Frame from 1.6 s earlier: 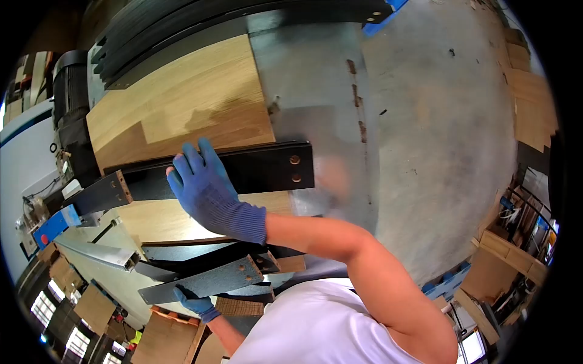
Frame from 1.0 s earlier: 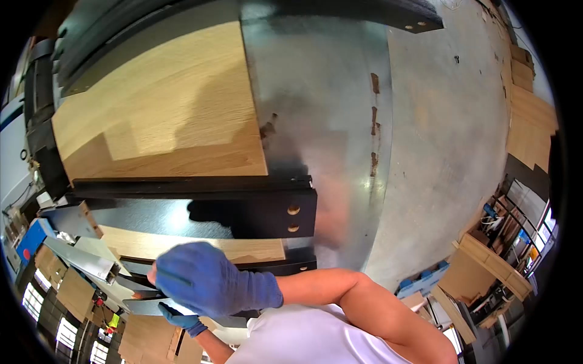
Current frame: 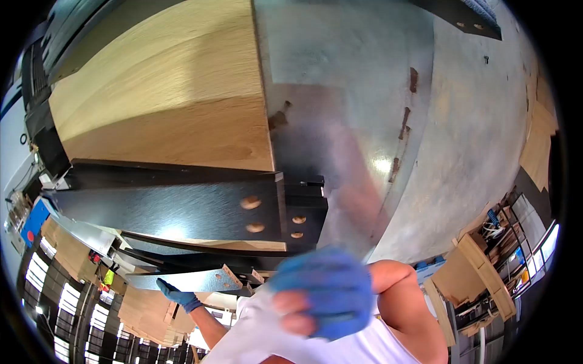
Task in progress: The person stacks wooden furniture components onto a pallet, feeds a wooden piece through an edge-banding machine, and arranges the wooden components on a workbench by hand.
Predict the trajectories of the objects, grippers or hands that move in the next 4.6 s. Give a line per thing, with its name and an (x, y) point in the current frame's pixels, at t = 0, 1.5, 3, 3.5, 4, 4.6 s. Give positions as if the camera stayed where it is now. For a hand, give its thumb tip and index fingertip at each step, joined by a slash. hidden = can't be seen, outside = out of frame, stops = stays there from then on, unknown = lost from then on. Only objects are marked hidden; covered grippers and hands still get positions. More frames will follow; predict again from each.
bundle of black wooden panels: (187, 279) (189, 273) (190, 272) (186, 276) (188, 272) (184, 264)
long black wooden panel: (187, 169) (195, 169) (184, 180) (171, 180) (196, 222) (222, 318)
long black wooden panel: hidden (205, 180) (200, 185) (200, 171) (211, 226) (219, 233)
right hand: (276, 305)/(270, 309) (331, 183)/(324, 170) (321, 201)/(318, 191) (318, 206)/(314, 211) (339, 260)/(336, 246) (351, 338)/(356, 339)

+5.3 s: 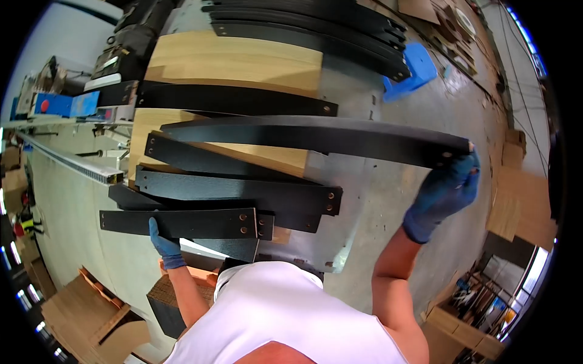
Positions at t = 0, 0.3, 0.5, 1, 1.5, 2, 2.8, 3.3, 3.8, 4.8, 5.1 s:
bundle of black wooden panels: (180, 222) (179, 223) (179, 224) (182, 226) (184, 229) (183, 228) (154, 259) (133, 267) (135, 256) (152, 255) (156, 264)
long black wooden panel: (319, 136) (310, 74) (309, 53) (286, 55) (285, 60) stops
left hand: (150, 220)/(157, 209) (150, 221)/(157, 210) (150, 220)/(156, 210) (150, 220)/(156, 209) (151, 220)/(156, 212) (151, 222)/(156, 214) (130, 256)/(130, 241) (110, 261)/(105, 245) (111, 235)/(107, 228) (122, 259)/(115, 247) (125, 267)/(116, 253)
right hand: (472, 152)/(461, 141) (488, 134)/(481, 127) (453, 113)/(447, 106) (376, 79)/(375, 76) (307, 109)/(313, 93) (307, 123)/(305, 103) (196, 257)/(194, 245) (180, 288)/(181, 271) (168, 287)/(166, 271) (207, 299)/(197, 280) (213, 310)/(207, 287)

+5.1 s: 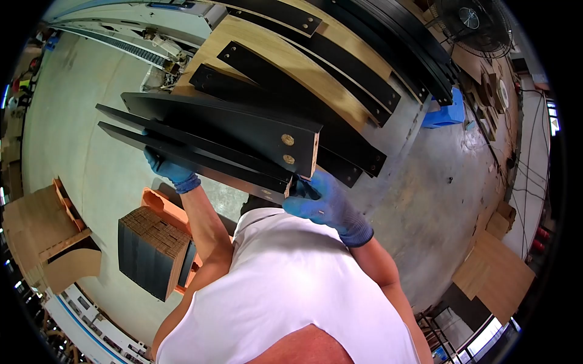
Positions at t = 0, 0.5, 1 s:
bundle of black wooden panels: (214, 146) (223, 151) (235, 137)
left hand: (147, 150)/(147, 130) (152, 152)/(153, 132) (159, 142)/(163, 121)
right hand: (287, 206)/(283, 180) (292, 212)/(297, 194) (301, 179)/(315, 165)

